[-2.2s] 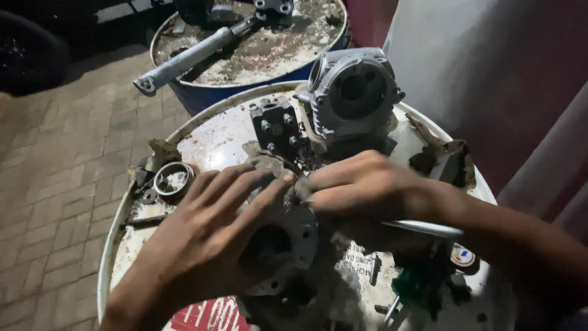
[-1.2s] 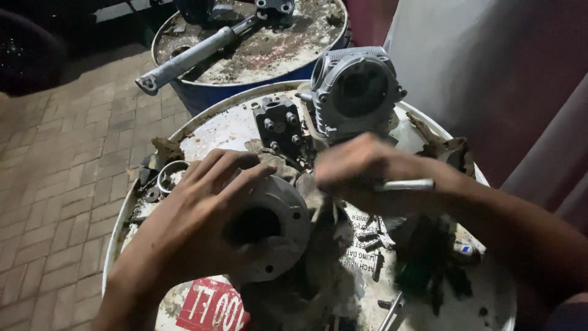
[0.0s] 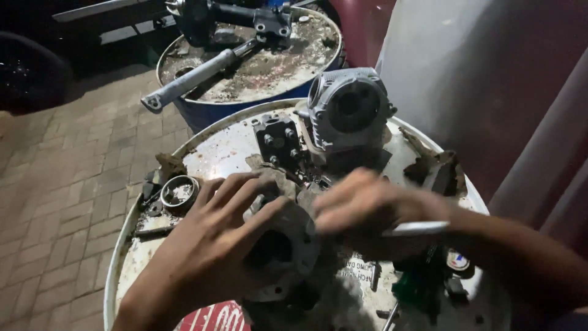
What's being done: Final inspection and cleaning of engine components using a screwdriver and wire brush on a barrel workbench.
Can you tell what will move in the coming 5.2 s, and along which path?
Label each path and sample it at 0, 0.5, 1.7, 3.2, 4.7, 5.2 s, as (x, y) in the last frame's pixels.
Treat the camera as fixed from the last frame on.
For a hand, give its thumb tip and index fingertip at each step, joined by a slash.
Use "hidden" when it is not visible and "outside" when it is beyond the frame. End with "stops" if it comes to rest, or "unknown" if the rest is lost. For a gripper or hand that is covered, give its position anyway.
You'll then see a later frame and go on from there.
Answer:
thin metal rod tool: (400, 230) (377, 190) (379, 193) (364, 242) hidden (316, 200)
left hand: (282, 272)/(287, 200) (286, 269)/(288, 198) (261, 229)/(276, 180) (267, 236)/(279, 187) (264, 233)/(265, 195) (262, 235)/(264, 200)
right hand: (364, 249)/(304, 245) (328, 157)/(345, 172) (331, 190)/(339, 191) (308, 242)/(317, 234) (319, 211)/(310, 202) (338, 202)/(323, 194)

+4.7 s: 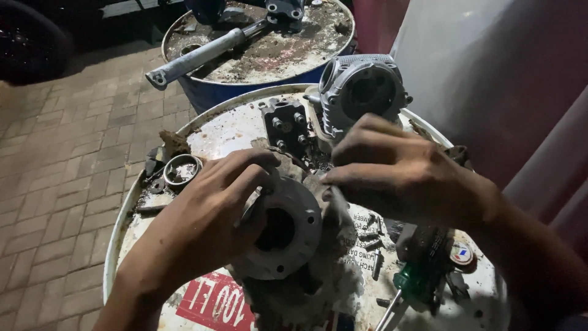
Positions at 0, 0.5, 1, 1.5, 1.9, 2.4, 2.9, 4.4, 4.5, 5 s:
finned metal cylinder block: (279, 228) (278, 230) (274, 231) (275, 231) (260, 236) (271, 229) (263, 233) (270, 236) stops
thin metal rod tool: hidden (328, 182) (277, 208) (298, 202) (278, 246) (293, 210) (292, 209) (291, 216) (299, 225) (294, 216)
left hand: (271, 215)/(275, 175) (269, 216)/(273, 180) (269, 219)/(274, 174) (271, 224)/(278, 175) (269, 221)/(280, 177) (275, 243)/(284, 157) (248, 174)/(273, 167) (271, 202)/(283, 173) stops
right hand: (331, 194)/(323, 184) (351, 187)/(337, 177) (312, 226)/(289, 203) (325, 203)/(356, 226) (284, 217)/(291, 231) (286, 223)/(286, 200) (292, 241)/(276, 202) (315, 237)/(295, 218) (322, 261)/(304, 232) (313, 242)/(297, 217)

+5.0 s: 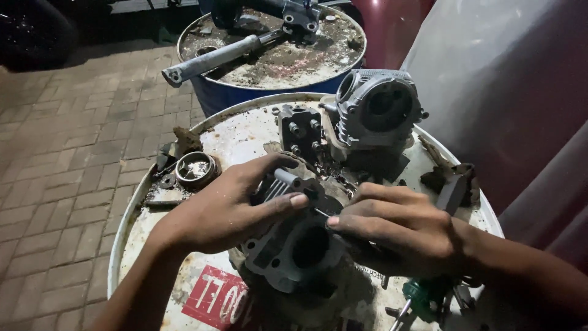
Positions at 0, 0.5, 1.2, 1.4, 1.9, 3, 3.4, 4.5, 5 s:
finned metal cylinder block: (294, 234) (290, 236) (293, 233) (294, 232) (290, 233) (301, 232) (303, 227) (316, 222) (321, 224)
thin metal rod tool: (326, 216) (336, 224) (323, 208) (334, 216) (328, 216) (345, 215) (346, 211) hidden (354, 216)
left hand: (301, 199)/(307, 176) (298, 198)/(302, 174) (298, 203)/(302, 173) (299, 205)/(303, 172) (304, 211)/(304, 181) (314, 210)/(304, 165) (317, 209)/(306, 177) (344, 228)/(336, 196) (349, 231)/(345, 193)
right hand: (343, 243)/(331, 217) (364, 252)/(352, 222) (347, 231)/(330, 212) (342, 231)/(333, 199) (333, 227)/(330, 209) (330, 218)/(328, 223) (328, 218)/(334, 212) (358, 240)/(368, 238) (365, 235)/(372, 238)

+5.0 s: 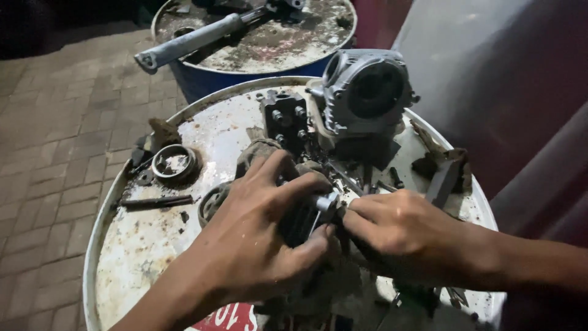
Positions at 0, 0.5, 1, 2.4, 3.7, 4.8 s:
finned metal cylinder block: (301, 225) (308, 221) (307, 220) (252, 233) (266, 157) (279, 151)
thin metal rod tool: (340, 211) (342, 212) (340, 217) (365, 277) (317, 208) (299, 195)
dirty grey rag: (294, 290) (294, 290) (294, 290) (249, 275) (244, 258) (244, 258)
left hand: (331, 233)/(328, 190) (335, 224)/(334, 193) (330, 230)/(333, 189) (242, 167)/(220, 153) (265, 166)/(238, 152) (293, 160)/(246, 143)
right hand: (351, 232)/(359, 235) (351, 235)/(360, 239) (357, 221)/(352, 220) (419, 297)/(403, 272) (336, 235)/(346, 226) (308, 211)/(325, 230)

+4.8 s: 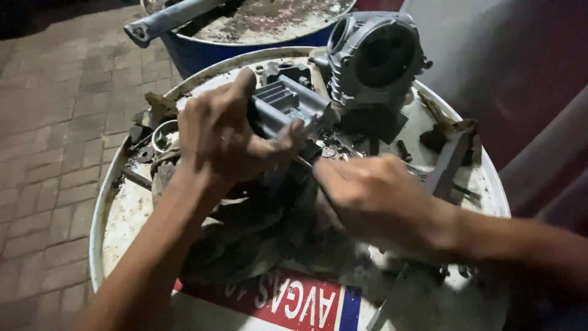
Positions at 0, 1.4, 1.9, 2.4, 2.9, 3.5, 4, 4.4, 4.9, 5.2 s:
finned metal cylinder block: (287, 120) (275, 122) (272, 121) (275, 119) (273, 113) (279, 120) (283, 120) (298, 122) (278, 136) (277, 138)
thin metal rod tool: (308, 165) (325, 181) (324, 172) (320, 171) (324, 170) (321, 173) (312, 173) (318, 156) (319, 154) (314, 162)
left hand: (302, 127)/(251, 112) (266, 108)/(248, 78) (262, 108)/(245, 79) (267, 122)/(242, 100) (259, 108)/(244, 94) (270, 124)/(238, 106) (282, 129)/(244, 105) (312, 149)/(261, 109) (238, 139)/(248, 135) (237, 137)/(245, 136)
right hand: (318, 181)/(335, 200) (346, 211)/(365, 226) (343, 214)/(371, 221) (338, 207)/(363, 217) (348, 204)/(372, 217) (339, 204)/(360, 217) (327, 204)/(338, 211) (310, 202)/(336, 202) (323, 184)/(324, 188) (322, 184)/(335, 196)

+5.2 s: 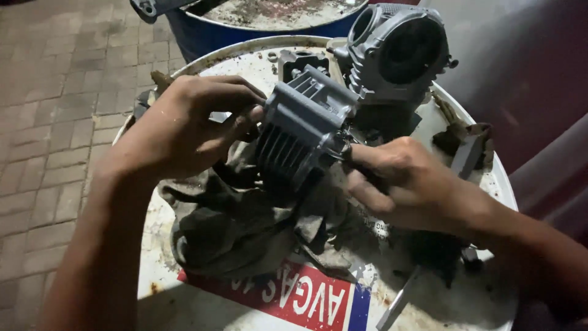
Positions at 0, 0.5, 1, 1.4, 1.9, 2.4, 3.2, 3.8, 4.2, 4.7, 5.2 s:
finned metal cylinder block: (303, 127) (307, 125) (302, 124) (302, 126) (303, 129) (303, 130) (306, 129) (308, 131) (308, 129) (316, 131) (313, 129)
thin metal rod tool: (338, 154) (341, 154) (346, 151) (340, 151) (358, 150) (350, 152) (358, 150) (372, 157) (353, 154) (362, 150) (371, 147)
left hand: (261, 122)/(269, 122) (257, 125)/(268, 114) (262, 121)/(260, 113) (259, 128)/(269, 112) (263, 125)/(269, 120) (269, 130)/(272, 120) (269, 130)/(269, 129) (268, 134)/(273, 133) (265, 134)/(266, 133) (271, 136)/(273, 140) (264, 144)/(276, 143)
right hand: (346, 178)/(357, 191) (353, 180)/(359, 191) (362, 172)/(372, 192) (352, 168)/(366, 188) (378, 168)/(381, 186) (365, 168)/(360, 178) (372, 167)/(381, 186) (399, 177)/(394, 190) (360, 169)/(360, 183) (358, 167)/(357, 179) (388, 159)/(400, 180)

